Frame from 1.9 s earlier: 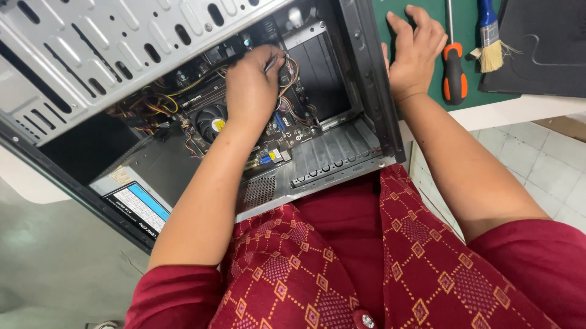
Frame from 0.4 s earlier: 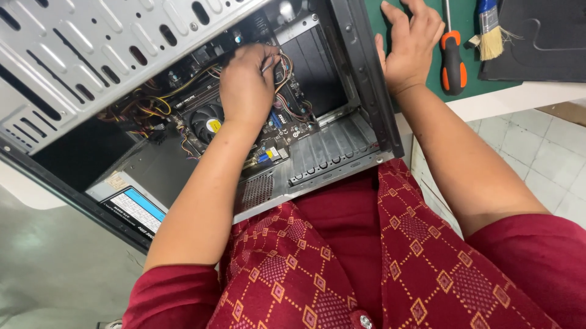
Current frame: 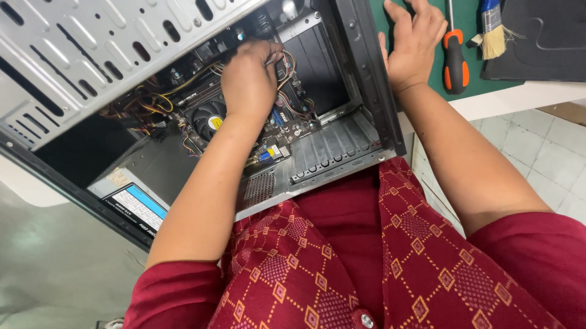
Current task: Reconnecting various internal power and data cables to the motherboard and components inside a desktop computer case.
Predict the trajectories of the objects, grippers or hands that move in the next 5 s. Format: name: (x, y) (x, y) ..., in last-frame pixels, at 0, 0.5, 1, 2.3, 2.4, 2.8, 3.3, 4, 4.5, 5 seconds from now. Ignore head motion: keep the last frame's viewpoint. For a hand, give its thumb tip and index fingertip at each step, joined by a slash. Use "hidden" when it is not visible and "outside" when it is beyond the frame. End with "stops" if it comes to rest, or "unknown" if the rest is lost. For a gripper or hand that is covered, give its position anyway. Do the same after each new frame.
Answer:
multicolored power cable with black drive connectors: (146, 106) (146, 106) (146, 106) (129, 99) (138, 90) (144, 123) (114, 131) (141, 114) (135, 161) (133, 216)
bundle of thin front-panel wires: (287, 75) (287, 71) (292, 72) (250, 87) stops
left hand: (266, 63)/(281, 54) (284, 69)/(281, 40) (266, 75)/(279, 61) (187, 130)/(159, 139) (170, 122)/(164, 122) (136, 143)/(138, 141) (15, 174)/(13, 162) (109, 175)/(117, 178) (144, 232)/(129, 170) (43, 249)/(130, 198)
right hand: (381, 31)/(390, 5) (384, 34)/(389, 5) (381, 30)/(386, 5) (451, 41)/(459, 26) (330, 77)/(326, 59) (171, 144)/(161, 124) (174, 145)/(166, 121) (176, 130)/(170, 113) (133, 141)/(153, 134) (138, 230)/(98, 219)

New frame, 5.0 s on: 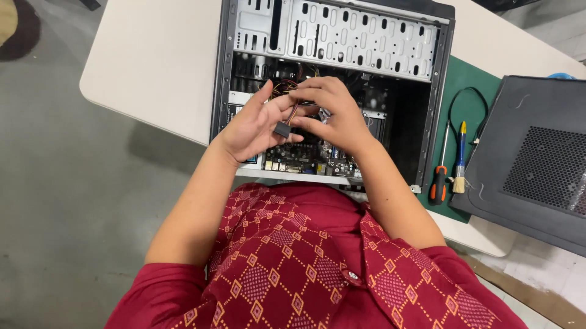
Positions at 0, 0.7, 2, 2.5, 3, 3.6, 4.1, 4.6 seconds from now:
multicolored power cable with black drive connectors: (291, 111) (405, 81) (249, 60) (257, 60) (264, 68) (265, 70) (267, 68) (267, 66)
yellow and black CPU power cable: hidden hidden (293, 94) (293, 116) (289, 113) (290, 125) (290, 114) (278, 116)
left hand: (266, 79)/(314, 96) (278, 107)/(275, 95) (242, 39)/(234, 62) (258, 46)/(247, 70) (260, 53)/(277, 47) (263, 50)/(269, 67) (264, 56)/(271, 62) (261, 58)/(263, 67)
right hand: (293, 118)/(293, 92) (439, 72)/(417, 70) (311, 108)/(315, 105) (293, 143)/(305, 135) (299, 154)/(295, 144) (291, 157)/(290, 145) (289, 145)/(292, 140) (280, 147)/(282, 141)

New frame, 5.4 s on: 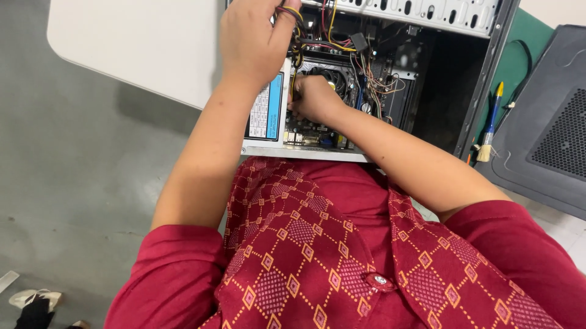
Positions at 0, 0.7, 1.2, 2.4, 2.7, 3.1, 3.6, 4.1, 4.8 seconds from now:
multicolored power cable with black drive connectors: (291, 14) (293, 15) (295, 21) (395, 83) (308, 28) outside (225, 7) (225, 7) (211, 7)
yellow and black CPU power cable: (294, 80) hidden hidden (365, 95) stops
multicolored SATA power cable: (330, 18) (330, 18) (330, 18) hidden hidden hidden hidden hidden (235, 21)
bundle of thin front-panel wires: (374, 80) (374, 80) (374, 80) (372, 70) (371, 67) (363, 62) hidden hidden (365, 70)
left hand: (291, 1)/(285, 16) (292, 3)/(283, 17) (291, 14)/(299, 15) (419, 83)/(407, 73) outside (92, 15)/(97, 9) (340, 94)/(331, 36) (312, 18)/(322, 10) (196, 9)/(208, 10)
right hand: (294, 108)/(292, 107) (295, 102)/(292, 104) (284, 101)/(278, 101) (383, 137)/(391, 126) (383, 98)/(384, 74) (351, 99)/(348, 76) (337, 67)/(325, 43) (349, 62)/(345, 54) (380, 82)/(382, 64)

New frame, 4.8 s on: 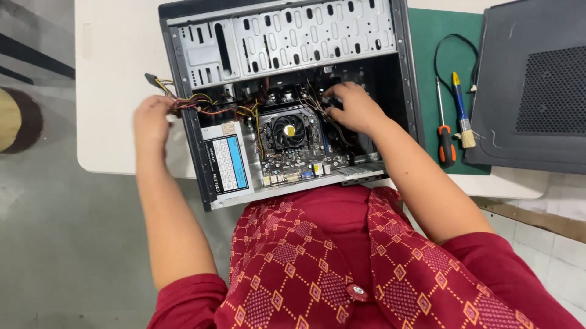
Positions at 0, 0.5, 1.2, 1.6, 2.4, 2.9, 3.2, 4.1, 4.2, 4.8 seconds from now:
thick multicolored motherboard power cable: (265, 90) (263, 80) (287, 84) (291, 91) (286, 75) (282, 77) (283, 78) (291, 75) stops
left hand: (168, 106)/(178, 104) (279, 101)/(271, 98) (302, 90)/(293, 95) (288, 114)/(294, 103) (296, 74)/(284, 86) (294, 64)/(279, 62) (296, 63)/(276, 64) (301, 74)/(285, 67) (300, 79)/(285, 70) (303, 78)/(286, 65)
right hand: (329, 111)/(327, 96) (325, 111)/(325, 100) (328, 104)/(329, 97) (314, 119)/(296, 101) (331, 122)/(323, 100) (333, 113)/(323, 96) (328, 110)/(314, 97) (330, 105)/(325, 99) (330, 105)/(326, 99) (339, 104)/(322, 94)

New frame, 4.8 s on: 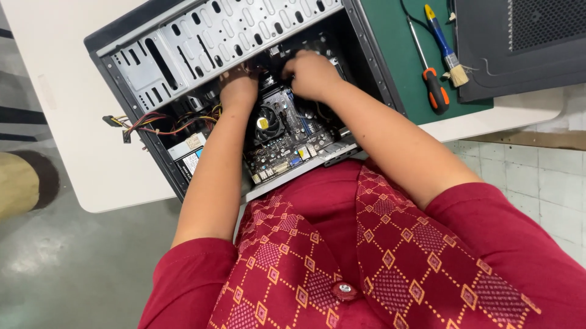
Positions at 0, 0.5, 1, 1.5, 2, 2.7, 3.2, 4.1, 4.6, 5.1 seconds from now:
multicolored power cable with black drive connectors: (144, 122) (144, 122) (144, 122) (144, 122) (143, 123) (145, 129) (124, 146) stops
yellow and black CPU power cable: hidden hidden hidden hidden (220, 138) (218, 141) (187, 149) stops
thick multicolored motherboard power cable: (247, 69) (239, 72) (242, 70) (230, 74) (203, 112) stops
multicolored SATA power cable: (157, 131) (157, 131) (157, 131) (157, 131) (165, 131) (170, 122) (202, 120) (265, 101) (282, 93) (284, 95)
left hand: (257, 65)/(238, 57) (250, 77)/(241, 64) (248, 85)/(242, 64) (242, 91)/(243, 70) (155, 124)/(110, 107) (178, 134)/(160, 129) (206, 138)/(198, 120) (253, 124)/(253, 117) (262, 51)/(275, 70) (256, 51)/(269, 50)
right hand: (300, 82)/(281, 77) (292, 49)/(302, 44) (296, 59)/(297, 54) (284, 48)/(292, 36) (288, 82)/(306, 76) (232, 155)/(228, 142) (209, 132)/(190, 87) (277, 90)/(273, 91) (281, 76)/(278, 84) (287, 75)/(285, 86)

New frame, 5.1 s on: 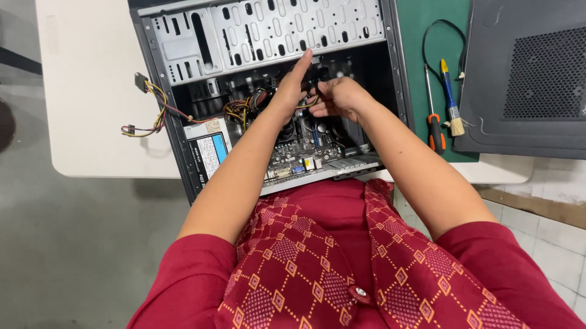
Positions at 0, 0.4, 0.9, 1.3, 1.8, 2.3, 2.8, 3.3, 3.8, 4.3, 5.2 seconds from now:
multicolored SATA power cable: (309, 101) (310, 97) (312, 93) (311, 96) (312, 96) (312, 97) (310, 97) (308, 95) (311, 87) (310, 87) (295, 95)
left hand: (308, 52)/(310, 56) (307, 52)/(311, 57) (304, 54)/(312, 60) (305, 52)/(311, 57) (303, 53)/(311, 60) (305, 53)/(311, 55) (307, 53)/(312, 56) (317, 57)/(301, 75) (322, 61)/(295, 75) (320, 63)/(287, 73) (275, 98)/(252, 85)
right hand: (318, 84)/(312, 94) (315, 80)/(311, 92) (314, 77)/(318, 87) (318, 81)/(312, 90) (317, 81)/(312, 89) (315, 83)/(309, 92) (315, 80)/(310, 92) (309, 88)/(316, 87) (312, 90)/(321, 82) (313, 88)/(323, 85) (311, 96)/(320, 79)

